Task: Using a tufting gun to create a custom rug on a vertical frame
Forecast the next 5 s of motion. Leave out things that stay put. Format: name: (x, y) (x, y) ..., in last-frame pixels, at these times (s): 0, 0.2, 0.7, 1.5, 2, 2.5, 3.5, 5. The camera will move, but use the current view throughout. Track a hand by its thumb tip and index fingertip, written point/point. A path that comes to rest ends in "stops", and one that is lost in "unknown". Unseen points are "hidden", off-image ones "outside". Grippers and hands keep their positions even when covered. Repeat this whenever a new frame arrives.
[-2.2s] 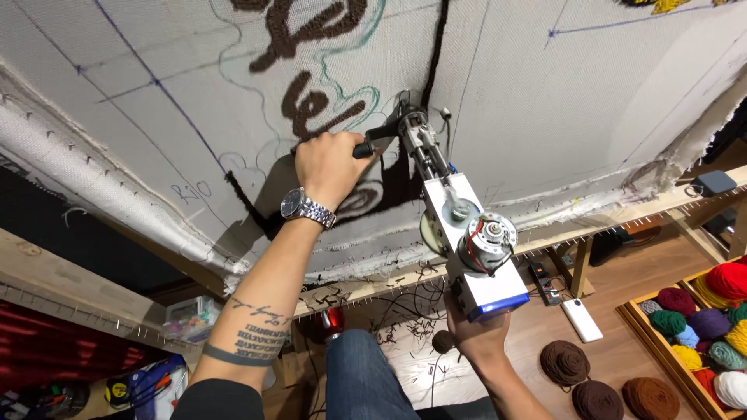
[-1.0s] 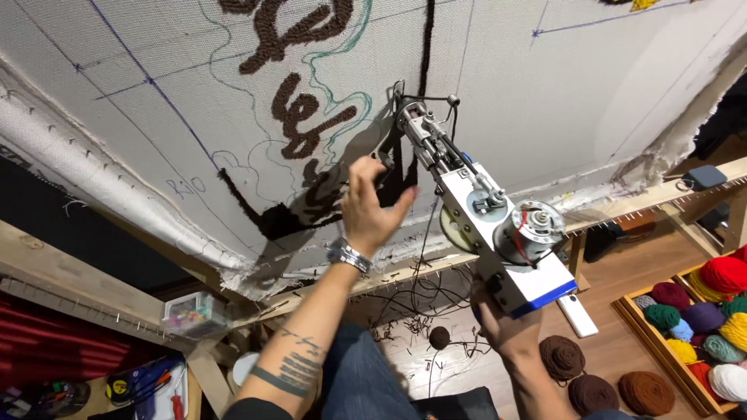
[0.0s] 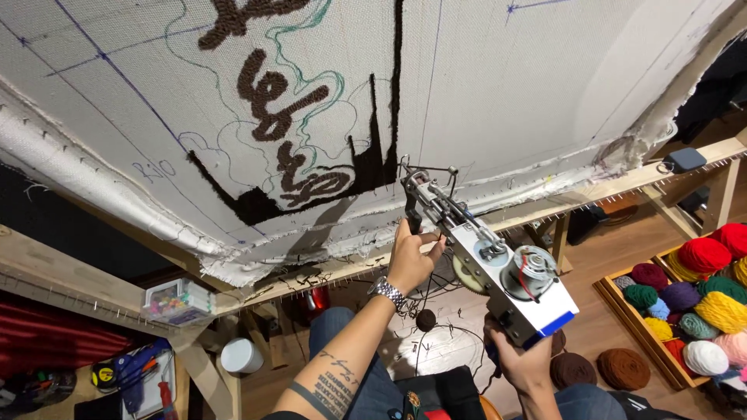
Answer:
silver and blue tufting gun: (490, 257) (479, 258) (495, 259) (488, 261) (487, 260) (485, 260) (461, 257) (447, 245)
left hand: (446, 244)/(441, 247) (442, 252)/(437, 251) (391, 179)/(389, 181) (394, 178)/(382, 179) (413, 246)/(408, 217) (436, 237)/(426, 232) (403, 234)/(402, 245) (386, 237)/(380, 244)
right hand: (493, 331)/(509, 312) (486, 329)/(506, 311) (494, 327)/(509, 308) (490, 328)/(507, 306) (489, 328)/(501, 312) (492, 324)/(494, 316) (502, 343)/(495, 300) (556, 127)/(555, 133)

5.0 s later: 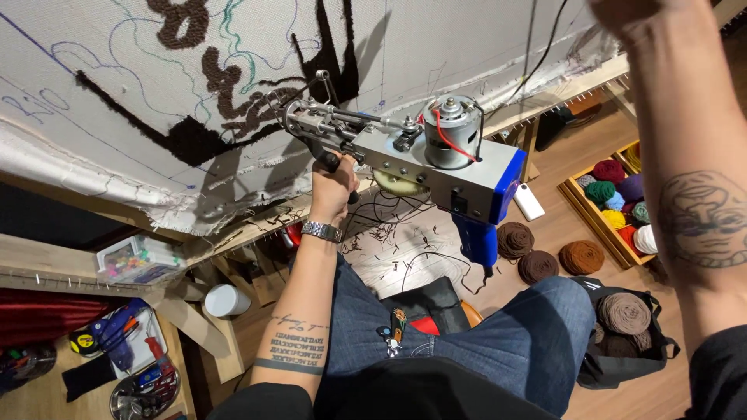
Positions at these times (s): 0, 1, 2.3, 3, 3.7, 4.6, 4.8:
silver and blue tufting gun: (420, 157) (427, 126) (425, 169) (410, 165) (378, 152) (386, 153) (378, 159)
left hand: (352, 157)/(347, 165) (352, 146)/(356, 156) (346, 135)/(331, 159) (331, 125)/(319, 146) (303, 104)/(299, 111) (301, 106)/(298, 104) (300, 104)/(297, 102)
right hand: outside (471, 189)/(464, 167) (421, 229)/(438, 203) (407, 221)/(422, 201) (379, 209)/(386, 207) (379, 209)/(388, 198) (392, 218)/(400, 213)

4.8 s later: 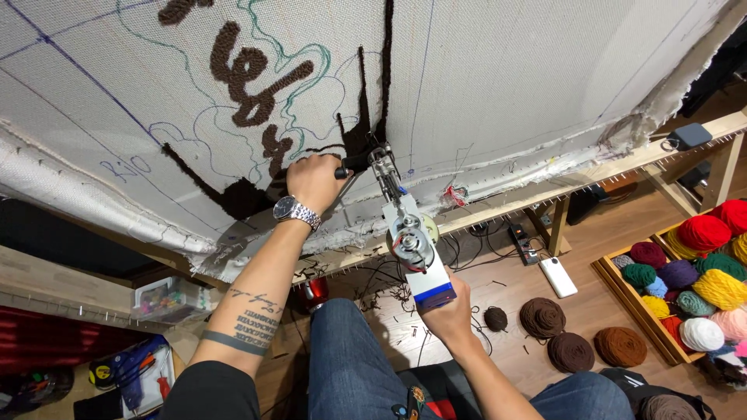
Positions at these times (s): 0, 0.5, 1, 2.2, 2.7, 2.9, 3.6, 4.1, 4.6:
silver and blue tufting gun: (409, 233) (419, 226) (435, 222) (415, 229) (415, 224) (414, 223) (417, 217) (415, 210) (415, 208)
left hand: (342, 178)/(340, 176) (347, 178)/(342, 181) (356, 187)/(346, 182) (346, 180)/(326, 186) (346, 176)/(323, 174) (345, 174)/(321, 175) (344, 167)/(319, 167) (337, 164)/(316, 155) (333, 161)/(312, 154)
right hand: (417, 293)/(425, 288) (408, 282)/(419, 270) (416, 269)/(421, 266) (411, 284)/(416, 266) (410, 282)/(417, 263) (409, 283)/(414, 266) (409, 281)/(414, 261) stops

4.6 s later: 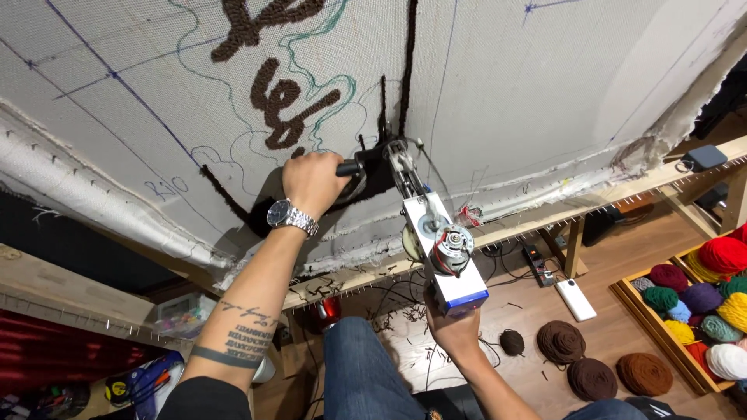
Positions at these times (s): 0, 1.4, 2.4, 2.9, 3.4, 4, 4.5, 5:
silver and blue tufting gun: (434, 228) (432, 219) (438, 215) (437, 207) (437, 207) (437, 201) (438, 190) (437, 185)
left hand: (356, 183)/(336, 177) (341, 165)/(335, 168) (352, 164)/(334, 154) (349, 157)/(330, 158) (346, 155)/(328, 147) (344, 146)/(325, 139) (327, 135)/(326, 124) (324, 121)/(325, 117)
right hand: (424, 299)/(434, 277) (430, 288)/(437, 270) (432, 291)/(436, 271) (429, 288)/(439, 266) (430, 284)/(435, 271) (424, 281)/(436, 268) (418, 272)/(442, 260) (418, 270)/(442, 255)

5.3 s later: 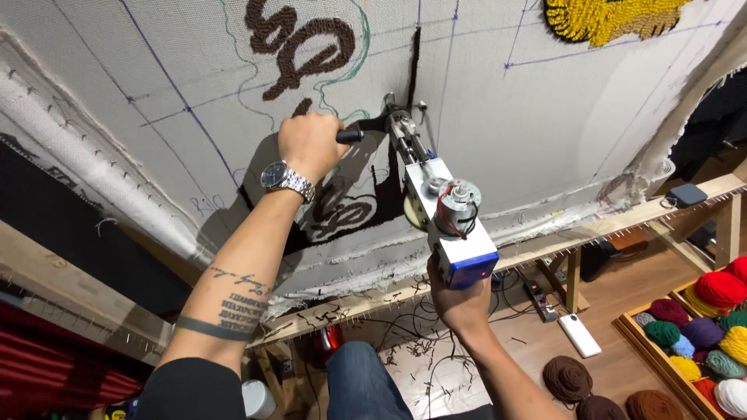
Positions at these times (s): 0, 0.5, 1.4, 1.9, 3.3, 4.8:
silver and blue tufting gun: (438, 194) (441, 187) (516, 243) (533, 260) (556, 254) (527, 268)
left hand: (340, 141)/(340, 138) (340, 131)/(339, 131) (455, 243)/(460, 217) (467, 251)/(467, 236) (412, 112)/(408, 115) (461, 267)/(450, 255)
right hand: (419, 264)/(442, 254) (424, 260)/(443, 247) (516, 316)/(533, 311) (549, 338)/(569, 313) (562, 326)/(558, 326) (557, 336)/(564, 311)

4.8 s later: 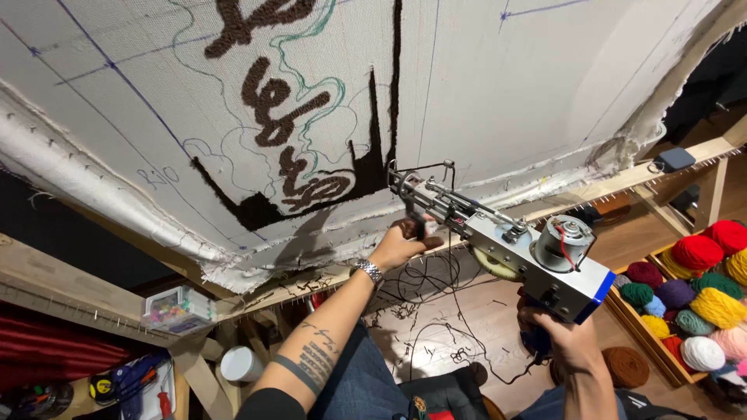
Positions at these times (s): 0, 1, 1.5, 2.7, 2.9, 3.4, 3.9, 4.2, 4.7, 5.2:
silver and blue tufting gun: (509, 245) (504, 244) (495, 244) (456, 236) (439, 226) (421, 234) stops
left hand: (440, 244)/(429, 230) (439, 246)/(435, 250) (435, 242)/(432, 234) (394, 217)/(385, 236) (377, 212)/(371, 217) (361, 197)/(348, 199) (356, 191)/(343, 192) (355, 190)/(342, 190) (355, 187)/(341, 186) (355, 181)/(340, 180)
right hand: (535, 314)/(544, 288) (536, 309)/(543, 291) (514, 307)/(517, 283) (468, 291)/(467, 292) (437, 285)/(451, 270) (415, 287)/(427, 273) (408, 292)/(425, 277) (408, 291)/(427, 275) (405, 286)/(422, 272) (406, 283)/(425, 267)

